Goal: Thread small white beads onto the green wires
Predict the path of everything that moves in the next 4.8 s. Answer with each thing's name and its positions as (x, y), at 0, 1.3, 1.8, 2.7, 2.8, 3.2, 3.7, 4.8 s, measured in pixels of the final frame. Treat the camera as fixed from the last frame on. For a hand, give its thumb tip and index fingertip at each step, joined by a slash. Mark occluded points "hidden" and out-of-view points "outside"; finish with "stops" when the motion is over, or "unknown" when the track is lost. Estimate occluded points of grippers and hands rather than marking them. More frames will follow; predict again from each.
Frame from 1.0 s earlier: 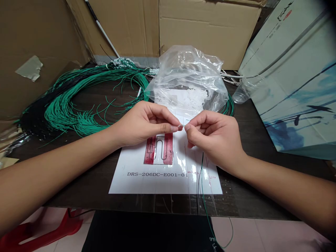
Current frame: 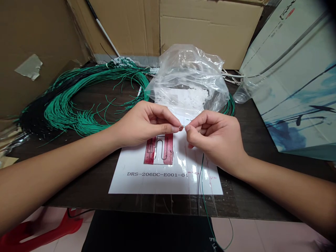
green and black wire pair with white beads: (202, 168) (196, 163) (194, 160) (191, 159) (191, 159) (187, 160) stops
left hand: (181, 132)/(179, 130) (183, 124)/(181, 117) (183, 118)/(181, 117) (183, 122)/(186, 120) (183, 122)/(185, 122) (183, 124)/(183, 125) (184, 124)/(182, 125) (182, 122)/(179, 121)
right hand: (183, 131)/(189, 135) (180, 124)/(186, 129) (183, 121)/(184, 125) (183, 117)/(183, 122) (183, 117)/(183, 122) (183, 124)/(190, 127) (182, 123)/(191, 128) (179, 122)/(181, 126)

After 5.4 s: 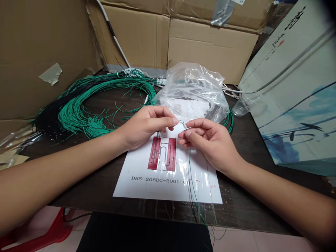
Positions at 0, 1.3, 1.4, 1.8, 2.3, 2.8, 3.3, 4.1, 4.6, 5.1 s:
green and black wire pair with white beads: (190, 165) (190, 166) (188, 165) (186, 165) (184, 166) (190, 168) (192, 169) (194, 171) stops
left hand: (179, 124)/(176, 126) (179, 127)/(176, 132) (177, 122)/(174, 127) (174, 118)/(171, 122) (176, 120)/(172, 124) (183, 131)/(180, 135) (183, 131)/(180, 135) (183, 132)/(179, 137) (178, 137)/(177, 140) (182, 133)/(179, 137)
right hand: (185, 131)/(186, 128) (184, 143)/(187, 136) (187, 142)/(185, 131) (181, 144)/(181, 131) (181, 147)/(180, 130) (181, 137)/(182, 137) (182, 136)/(184, 141) (181, 138)/(185, 142) (180, 143)/(182, 145) (180, 139)/(181, 141)

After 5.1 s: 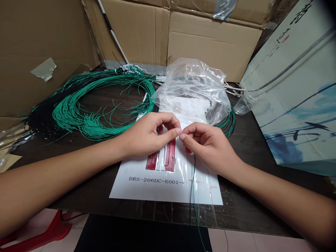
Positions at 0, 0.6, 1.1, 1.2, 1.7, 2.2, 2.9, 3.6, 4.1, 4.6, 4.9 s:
green and black wire pair with white beads: (194, 172) (199, 169) (198, 170) (199, 171) (200, 167) (205, 162) (206, 170) (206, 171) (205, 171) (203, 168) (203, 167)
left hand: (181, 132)/(179, 136) (186, 109)/(190, 111) (191, 113)/(191, 115) (192, 111)/(193, 113) (186, 118)/(184, 116) (181, 126)/(179, 127) (185, 134)/(182, 132) (183, 136)/(185, 134) (183, 136)/(185, 135) (184, 133)/(183, 130) (186, 132)/(181, 130)
right hand: (179, 138)/(181, 141) (189, 125)/(190, 131) (196, 117)/(195, 123) (197, 117)/(197, 122) (196, 118)/(195, 124) (190, 121)/(195, 123) (188, 138)/(195, 141) (188, 140)/(195, 141) (188, 139)/(194, 142) (188, 138)/(194, 139) (187, 137)/(194, 139)

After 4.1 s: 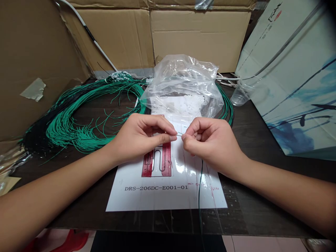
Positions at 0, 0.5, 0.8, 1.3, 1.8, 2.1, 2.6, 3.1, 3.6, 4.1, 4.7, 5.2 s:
green and black wire pair with white beads: (201, 175) (198, 172) (198, 172) (198, 174) (191, 170) (192, 170) (192, 170) (183, 168) (187, 170) (178, 170) (171, 172) (171, 171)
left hand: (175, 139)/(177, 138) (176, 135)/(173, 133) (177, 134)/(171, 134) (178, 136)/(169, 138) (179, 132)/(170, 127) (178, 136)/(168, 130) (179, 137)/(171, 131) (175, 131)/(164, 128) (175, 134)/(172, 127) (177, 138)/(164, 131) (181, 142)/(159, 141) (187, 143)/(156, 140)
right hand: (181, 142)/(187, 144) (179, 141)/(186, 141) (178, 140)/(185, 141) (178, 139)/(186, 143) (173, 134)/(179, 137) (176, 133)/(185, 137) (176, 134)/(182, 137) (176, 129)/(183, 130) (174, 131)/(182, 134) (176, 134)/(181, 139) (182, 148)/(190, 150) (181, 147)/(188, 151)

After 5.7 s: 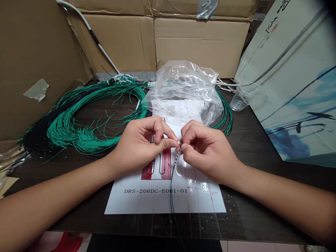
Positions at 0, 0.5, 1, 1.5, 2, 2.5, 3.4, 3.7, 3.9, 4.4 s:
green and black wire pair with white beads: (173, 174) (168, 175) (183, 178) (187, 177) (189, 179) (190, 179) (191, 176) (184, 174) (186, 173) (191, 174)
left hand: (184, 143)/(156, 145) (181, 142)/(163, 134) (176, 141)/(167, 129) (173, 136)/(170, 128) (175, 138)/(173, 129) (175, 139)/(170, 132) (177, 138)/(166, 129) (171, 128)/(162, 122) (167, 124)/(160, 118) (170, 130)/(166, 127)
right hand: (180, 150)/(189, 154) (175, 145)/(181, 149) (172, 149)/(179, 138) (173, 147)/(176, 134) (178, 144)/(177, 145) (179, 147)/(182, 149) (181, 147)/(188, 145) (177, 149)/(179, 135) (178, 149)/(178, 130) (180, 143)/(179, 132)

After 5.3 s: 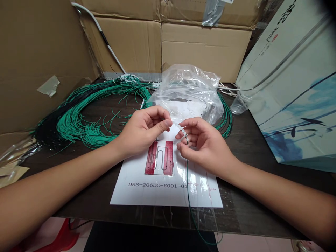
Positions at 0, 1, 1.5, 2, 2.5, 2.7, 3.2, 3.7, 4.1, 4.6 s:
green and black wire pair with white beads: (187, 169) (183, 162) (187, 164) (192, 170) (193, 172) (192, 171) (190, 168) stops
left hand: (177, 122)/(171, 124) (169, 118)/(167, 122) (172, 125)/(169, 129) (177, 133)/(174, 138) (175, 135)/(173, 143) (176, 135)/(174, 142) (179, 132)/(178, 133) (181, 135)/(179, 137) (180, 134)/(178, 137) (175, 133)/(175, 136)
right hand: (178, 148)/(179, 129) (176, 137)/(183, 130) (180, 133)/(184, 125) (179, 141)/(180, 140) (182, 144)/(180, 141) (177, 142)/(176, 140) (179, 133)/(181, 136) (179, 136)/(178, 136) (180, 136)/(181, 137) (178, 137)/(179, 138)

